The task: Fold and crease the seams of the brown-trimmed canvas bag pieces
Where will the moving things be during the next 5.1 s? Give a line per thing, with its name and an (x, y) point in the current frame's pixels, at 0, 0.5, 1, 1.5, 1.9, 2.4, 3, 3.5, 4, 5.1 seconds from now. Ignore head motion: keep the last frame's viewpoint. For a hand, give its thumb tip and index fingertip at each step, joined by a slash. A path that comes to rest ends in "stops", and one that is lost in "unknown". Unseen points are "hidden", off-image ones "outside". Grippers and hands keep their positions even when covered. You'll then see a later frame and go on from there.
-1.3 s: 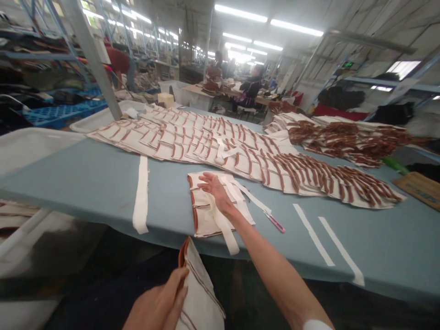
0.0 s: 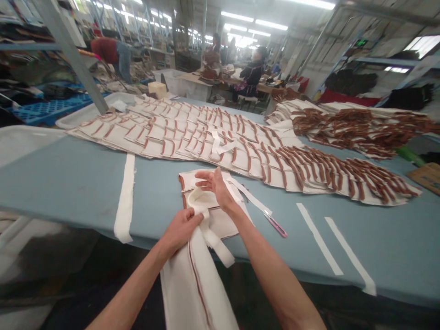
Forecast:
brown-trimmed canvas bag piece: (192, 284) (176, 287) (166, 291) (145, 304) (141, 298) (128, 298) outside outside outside outside
long cream fabric strip: (208, 229) (199, 225) (194, 220) (182, 223) (170, 212) (176, 210) (164, 209) stops
left hand: (209, 211)/(205, 221) (197, 225)/(202, 227) (190, 227)/(201, 227) (173, 245)/(181, 247) (161, 241)/(167, 251) (132, 250)/(147, 255) (100, 262)/(96, 295) outside outside outside
right hand: (215, 166)/(198, 175) (204, 199)/(207, 207) (191, 199)/(188, 212) (172, 182)/(169, 188) (153, 172)/(155, 175) (159, 167)/(164, 166) (144, 180)/(148, 189) outside outside outside

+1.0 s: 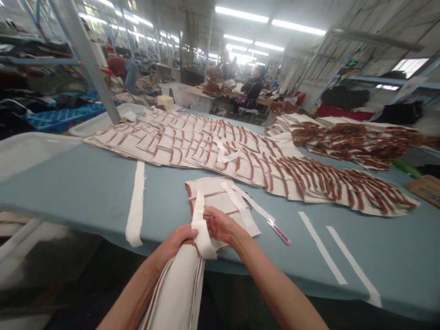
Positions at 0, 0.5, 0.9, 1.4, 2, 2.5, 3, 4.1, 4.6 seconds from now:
brown-trimmed canvas bag piece: (177, 291) (159, 302) (152, 299) (140, 299) outside outside outside outside outside
long cream fabric strip: (200, 225) (187, 229) (176, 218) (181, 216) (172, 214) stops
left hand: (200, 230)/(209, 231) (185, 246)/(190, 249) (171, 244)/(176, 254) (144, 252)/(156, 258) (117, 262)/(110, 295) outside outside outside outside
right hand: (198, 205)/(195, 217) (181, 188)/(178, 194) (162, 178)/(163, 181) (167, 173)/(171, 172) (157, 185)/(160, 193) outside outside outside unknown

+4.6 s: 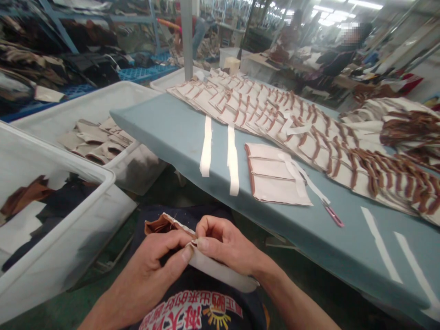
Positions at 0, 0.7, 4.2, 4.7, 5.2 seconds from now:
brown-trimmed canvas bag piece: (203, 257) (193, 247) hidden hidden (175, 234)
short white fabric strip: (286, 126) (286, 126) (283, 111) (282, 79) (201, 195)
left hand: (194, 243)/(194, 268) (197, 239)/(197, 253) unknown
right hand: (195, 245)/(203, 244) (198, 237)/(199, 245) (281, 107)/(285, 108) (279, 77)/(278, 81) (187, 189)/(188, 193)

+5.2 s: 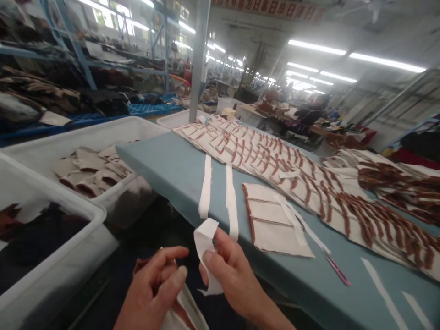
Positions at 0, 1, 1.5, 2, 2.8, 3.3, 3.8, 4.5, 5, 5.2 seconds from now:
brown-trimmed canvas bag piece: (175, 307) outside outside (178, 314) outside (176, 326) (175, 328) (172, 324) (169, 324) (169, 322)
short white fabric strip: (206, 252) (204, 312) (192, 312) (208, 307) (211, 300) (202, 315) (201, 314) (197, 311) (196, 312) (194, 314)
left hand: (185, 262)/(185, 259) (201, 302)/outside (183, 307)/outside (199, 322)/(212, 311) outside (184, 303)/outside (185, 300)/outside (181, 304)/outside (176, 310)/outside (179, 325)/outside
right hand: (196, 252)/(195, 252) (196, 295)/(189, 297) (200, 313)/(194, 308) (193, 308)/(191, 295) (208, 287)/(209, 302) (194, 317)/outside (191, 313)/(193, 324) (186, 308)/(188, 319) (182, 311)/(188, 319) (179, 314)/(189, 318)

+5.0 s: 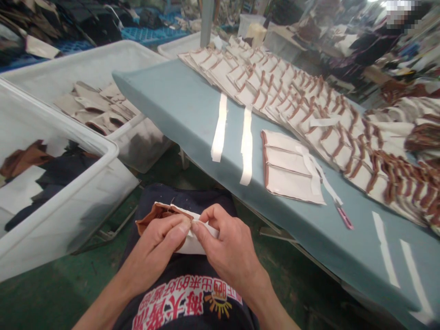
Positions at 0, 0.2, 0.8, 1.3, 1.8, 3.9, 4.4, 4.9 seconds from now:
brown-trimmed canvas bag piece: (182, 231) (182, 230) (186, 240) (193, 251) (197, 256) (202, 241) (199, 246) (206, 249)
short white fabric strip: (206, 226) (205, 227) (199, 245) (200, 255) (206, 261) (212, 297) (218, 296) (216, 301)
left hand: (188, 222)/(181, 250) (191, 232)/(188, 249) (188, 236)/(190, 252) (186, 233)/(187, 252) (204, 240)/(189, 266) unknown
right hand: (193, 224)/(199, 230) (191, 226)/(200, 229) (184, 228)/(202, 239) (197, 222)/(205, 246) (195, 244)/(209, 247) (201, 256)/(211, 260) (218, 244)/(221, 252) (208, 250)/(219, 267)

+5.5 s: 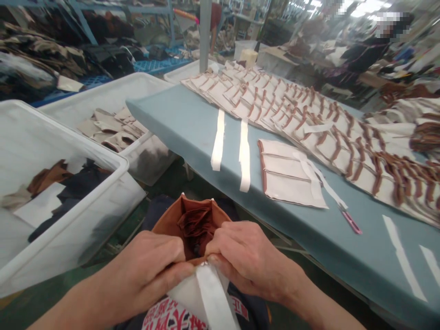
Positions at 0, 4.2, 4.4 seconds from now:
brown-trimmed canvas bag piece: (192, 252) (141, 269) (182, 266)
short white fabric strip: (214, 296) hidden (115, 251)
right hand: (207, 254)/(211, 266) (201, 228)/(216, 237) (213, 231)/(231, 239)

